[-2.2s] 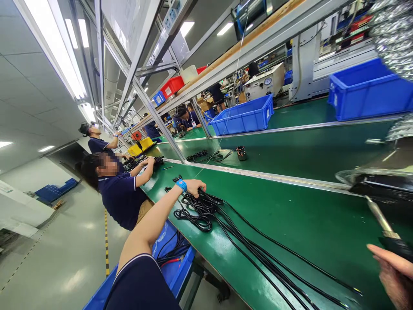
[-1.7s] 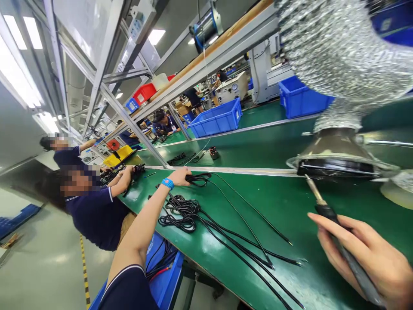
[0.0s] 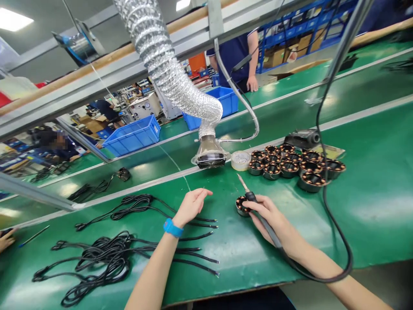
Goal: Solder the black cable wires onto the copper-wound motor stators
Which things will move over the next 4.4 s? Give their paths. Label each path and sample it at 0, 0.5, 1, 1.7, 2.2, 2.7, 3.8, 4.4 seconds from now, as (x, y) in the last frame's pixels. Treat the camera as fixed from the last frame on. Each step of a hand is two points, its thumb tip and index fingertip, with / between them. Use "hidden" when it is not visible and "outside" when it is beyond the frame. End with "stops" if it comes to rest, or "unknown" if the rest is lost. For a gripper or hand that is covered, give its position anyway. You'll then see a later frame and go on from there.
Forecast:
soldering iron: (260, 214) (240, 204) (223, 199) (224, 200) (223, 199) (224, 195) (225, 194) (212, 194)
copper-wound motor stator: (243, 206) (230, 204) (213, 199) (213, 199) (214, 199) (214, 196) (214, 195) (206, 196)
thin solder wire: (161, 148) (153, 142) (153, 145) (159, 145) (160, 144) (156, 147) (160, 145) (151, 139)
left hand: (207, 191)/(212, 197) (218, 196)/(219, 199) (207, 196)/(208, 201) (204, 188)/(207, 189) (208, 192)/(208, 200) (209, 206)/(209, 208) (200, 203)/(201, 205) (198, 197)/(198, 199)
right hand: (253, 212)/(244, 202) (229, 207)/(226, 193) (214, 203)/(210, 192) (215, 203)/(210, 193) (214, 203)/(210, 192) (215, 201)/(211, 190) (215, 199)/(213, 188) (201, 195)/(200, 187)

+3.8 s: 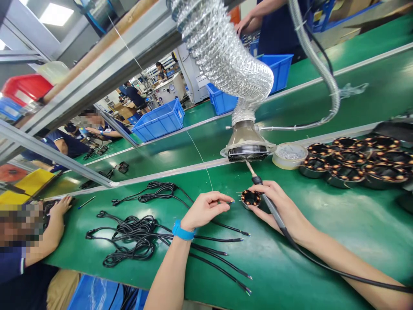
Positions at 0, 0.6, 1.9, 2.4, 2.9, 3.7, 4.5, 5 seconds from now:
soldering iron: (267, 201) (251, 199) (280, 196) (278, 206) (282, 205) (277, 205) (245, 204) (248, 203)
copper-wound motor stator: (250, 199) (242, 201) (242, 199) (242, 199) (242, 199) (242, 199) (237, 198) (238, 200)
thin solder wire: (188, 133) (185, 125) (185, 134) (184, 136) (184, 136) (184, 137) (187, 134) (184, 135)
left hand: (232, 206)/(233, 208) (230, 200)/(229, 201) (232, 195)/(229, 199) (231, 195)/(228, 199) (230, 195)/(228, 199) (230, 195)/(227, 199) (233, 198)/(232, 202) (232, 199)/(231, 202)
right hand: (251, 203)/(249, 190) (234, 197)/(233, 188) (255, 187)/(249, 185) (253, 195)/(246, 198) (256, 193)/(248, 196) (253, 193)/(246, 195) (237, 198)/(225, 188) (240, 197)/(230, 188)

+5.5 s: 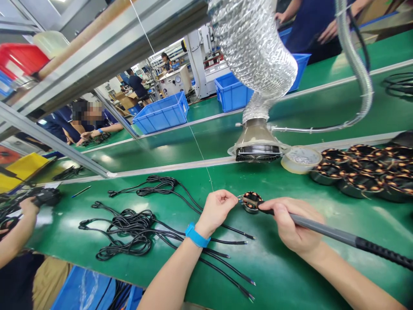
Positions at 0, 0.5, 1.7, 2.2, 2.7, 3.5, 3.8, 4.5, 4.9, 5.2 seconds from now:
soldering iron: (300, 220) (301, 217) (255, 207) (257, 209) (263, 199) (303, 232) (298, 229) (305, 227) stops
right hand: (274, 203)/(263, 209) (277, 199)/(264, 205) (249, 201)/(236, 189) (248, 204)/(237, 192) (251, 199)/(247, 185) (277, 207)/(267, 218) (273, 206)/(263, 218) (281, 202)/(268, 213) (282, 203)/(268, 212) (284, 203)/(270, 212)

